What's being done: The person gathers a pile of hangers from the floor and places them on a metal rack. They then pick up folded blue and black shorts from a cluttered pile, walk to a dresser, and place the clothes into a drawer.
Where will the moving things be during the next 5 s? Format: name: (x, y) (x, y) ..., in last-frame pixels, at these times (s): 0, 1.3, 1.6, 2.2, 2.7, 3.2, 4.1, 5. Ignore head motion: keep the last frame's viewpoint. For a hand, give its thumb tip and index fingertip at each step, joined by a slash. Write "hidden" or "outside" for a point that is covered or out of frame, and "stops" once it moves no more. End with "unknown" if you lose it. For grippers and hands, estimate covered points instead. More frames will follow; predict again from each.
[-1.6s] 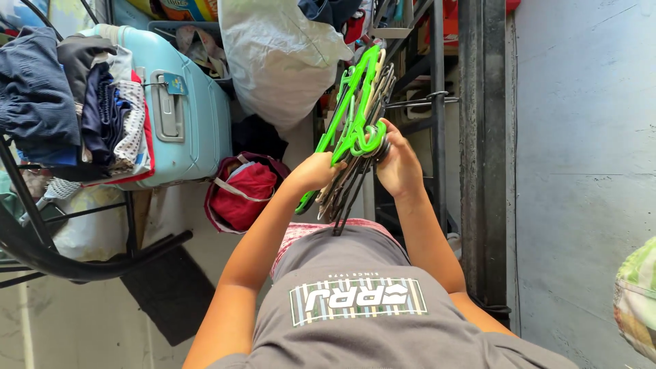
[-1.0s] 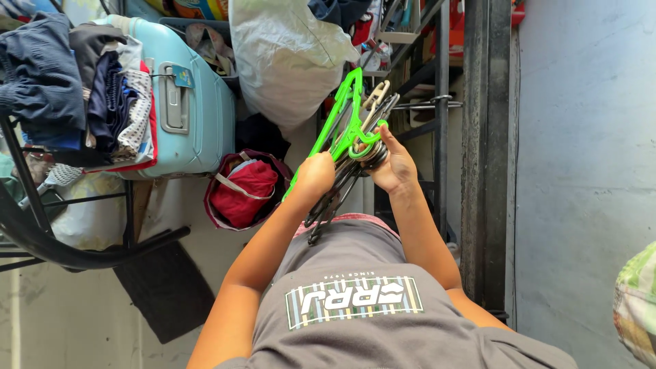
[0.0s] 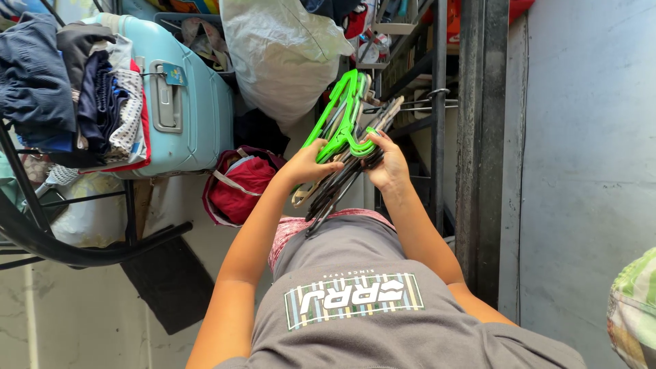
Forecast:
bundle of green and dark hangers: (343, 146) (371, 162) (367, 167) (355, 169) (338, 186) (322, 166) (381, 170) (409, 164)
left hand: (341, 166)/(330, 146) (370, 197)/(374, 181) (365, 191)/(367, 181) (357, 187)/(359, 180) (340, 197)/(339, 193) (329, 178)/(330, 175) (382, 185)/(379, 179) (416, 176)/(410, 172)
right hand: (374, 135)/(376, 130) (390, 158)/(388, 158) (395, 150)/(388, 143) (378, 166)/(378, 143) (356, 178)/(366, 155) (332, 149)/(344, 135) (424, 169)/(425, 166) (444, 137)/(454, 125)

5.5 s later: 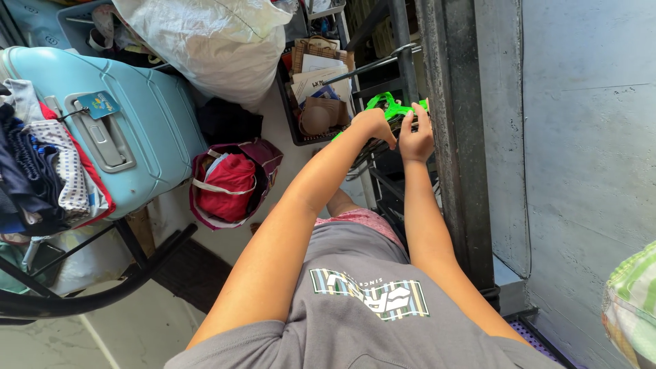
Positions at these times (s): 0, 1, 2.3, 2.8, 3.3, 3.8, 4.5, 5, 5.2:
bundle of green and dark hangers: (390, 118) (386, 112) (337, 148) stops
left hand: (389, 148)/(375, 130) (367, 137)/(367, 114) (164, 304)/(124, 324) (27, 314)/outside (5, 325)/outside (51, 303)/(6, 311) (50, 309)/(14, 316) (57, 313)/(36, 315) (42, 285)/(5, 288)
right hand: (409, 114)/(413, 104) (397, 119)/(420, 97) (146, 246)/(100, 229) (62, 276)/(19, 253) outside outside outside/(10, 143) outside outside

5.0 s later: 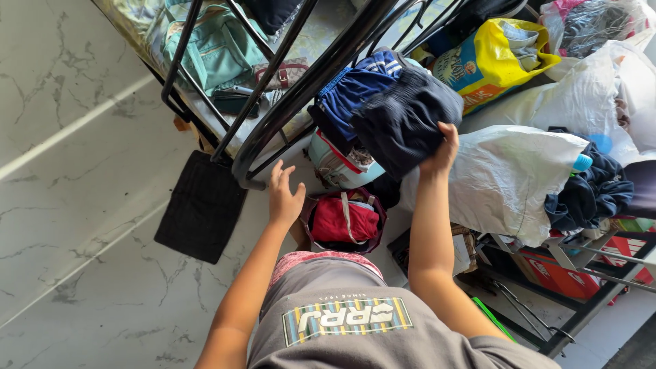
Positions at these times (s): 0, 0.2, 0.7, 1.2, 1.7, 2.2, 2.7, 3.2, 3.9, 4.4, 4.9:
dark ribbed shorts: (407, 121) (440, 147) (387, 80) (363, 103) (365, 102) (396, 125) (307, 124) (337, 173) (242, 149) (207, 140) (192, 149)
blue shorts with white stripes: (354, 94) (354, 94) (354, 94) (354, 94) (354, 94) (360, 105) (368, 119) (361, 123) (297, 144) (266, 151) (253, 156)
left hand: (301, 185)/(293, 168) (328, 169)/(323, 147) (349, 157)/(340, 134) (305, 186)/(297, 172) (294, 180)/(289, 165) (345, 175)/(332, 144) (319, 141)/(335, 133) (312, 147)/(343, 140) (280, 166)/(289, 155) (247, 173)/(253, 159) (233, 178)/(242, 165)
right hand: (441, 124)/(431, 107) (472, 156)/(466, 135) (419, 97)/(409, 87) (366, 108)/(388, 118) (369, 114)/(374, 111) (394, 146)/(400, 133) (336, 192)/(340, 161) (363, 161)/(360, 148) (321, 168)/(314, 157) (343, 141)/(370, 104) (352, 128)/(359, 109)

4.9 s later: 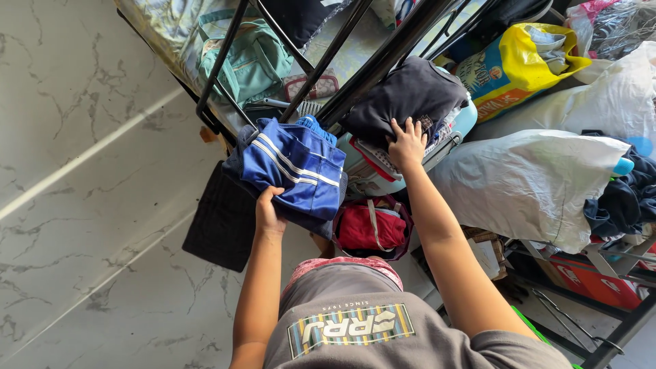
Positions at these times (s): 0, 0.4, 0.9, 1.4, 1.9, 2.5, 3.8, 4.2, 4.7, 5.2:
dark ribbed shorts: (241, 162) (240, 150) (314, 134) (325, 159) (309, 156) (349, 143) (270, 222) (216, 310) outside outside
blue shorts with white stripes: (294, 167) (296, 162) (361, 163) (413, 161) (490, 159) (490, 126) (330, 263) (285, 307) outside outside
left hand: (279, 189)/(285, 176) (285, 189)/(284, 171) (324, 187)/(338, 167) (289, 163)/(322, 151) (288, 176)/(297, 156) (338, 163)/(347, 153) (301, 276)/(311, 262) (265, 334)/(270, 309) outside outside
right hand: (387, 137)/(394, 118) (389, 153)/(396, 126) (321, 220)/(337, 163) (443, 171)/(421, 152) (534, 175)/(514, 141) (547, 140)/(524, 106) (353, 314)/(334, 290) (297, 309)/(295, 275) outside outside/(84, 360)

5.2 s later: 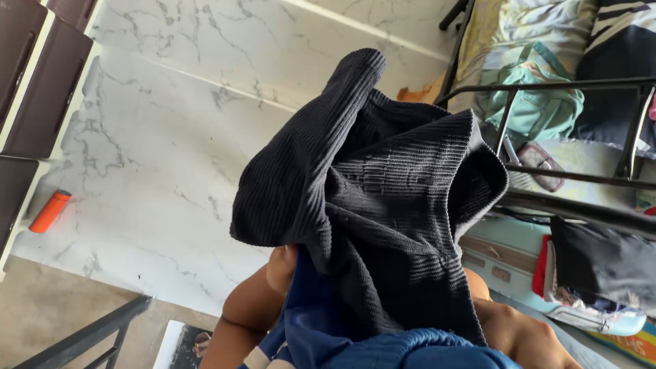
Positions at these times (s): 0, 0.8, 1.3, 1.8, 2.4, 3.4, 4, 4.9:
dark ribbed shorts: (364, 195) outside outside (535, 46) (616, 147) (633, 153) (609, 141) outside
blue shorts with white stripes: (328, 333) outside (458, 12) (526, 114) (602, 206) (614, 207) (596, 195) (622, 255)
black folded garment: (605, 261) (605, 261) (605, 261) (605, 261) (605, 261) outside outside outside
left hand: (307, 225)/(333, 210) (338, 27)/(352, 23) (414, 27)/(428, 27) (502, 87)/(516, 93) (581, 175)/(595, 183) (597, 182)/(609, 188) (583, 171)/(595, 175) (589, 231)/(606, 231)
right hand: (463, 230)/(488, 200) outside (449, 9)/outside (517, 196)/(540, 209) (571, 260)/(613, 259) outside outside outside

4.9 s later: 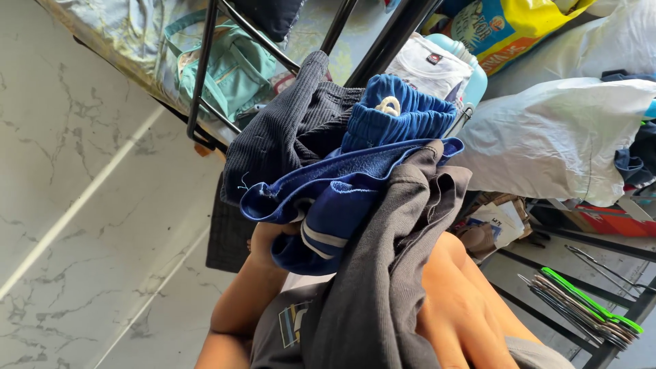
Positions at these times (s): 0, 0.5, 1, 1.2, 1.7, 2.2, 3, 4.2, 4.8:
dark ribbed shorts: (282, 128) (268, 126) (207, 117) (201, 114) (200, 114) (186, 126) (200, 112) (205, 101) (191, 136)
blue shorts with white stripes: (328, 200) (318, 198) (280, 154) (278, 149) (275, 147) (264, 154) (272, 143) (278, 139) (268, 160)
black folded garment: (384, 266) (370, 270) (516, 85) (582, 62) (430, 86) (423, 97) (474, 121) (454, 78) (423, 93)
white printed T-shirt: (425, 70) (425, 70) (425, 70) (425, 70) (425, 70) (419, 44) (454, 73) (444, 73) (403, 53)
left hand: (291, 225)/(292, 215) (283, 218)/(288, 202) (246, 172)/(254, 161) (241, 169)/(247, 156) (238, 169)/(246, 157) (229, 177)/(238, 163) (238, 162)/(247, 147) (241, 156)/(253, 141) (232, 181)/(241, 168)
right hand: (436, 232)/(409, 218) (429, 133)/(421, 128) (532, 63)/(526, 57) (547, 50)/(542, 44) (386, 139)/(395, 99) (443, 82)/(443, 76) (481, 81)/(463, 79) (471, 83)/(489, 63) (353, 133)/(358, 110)

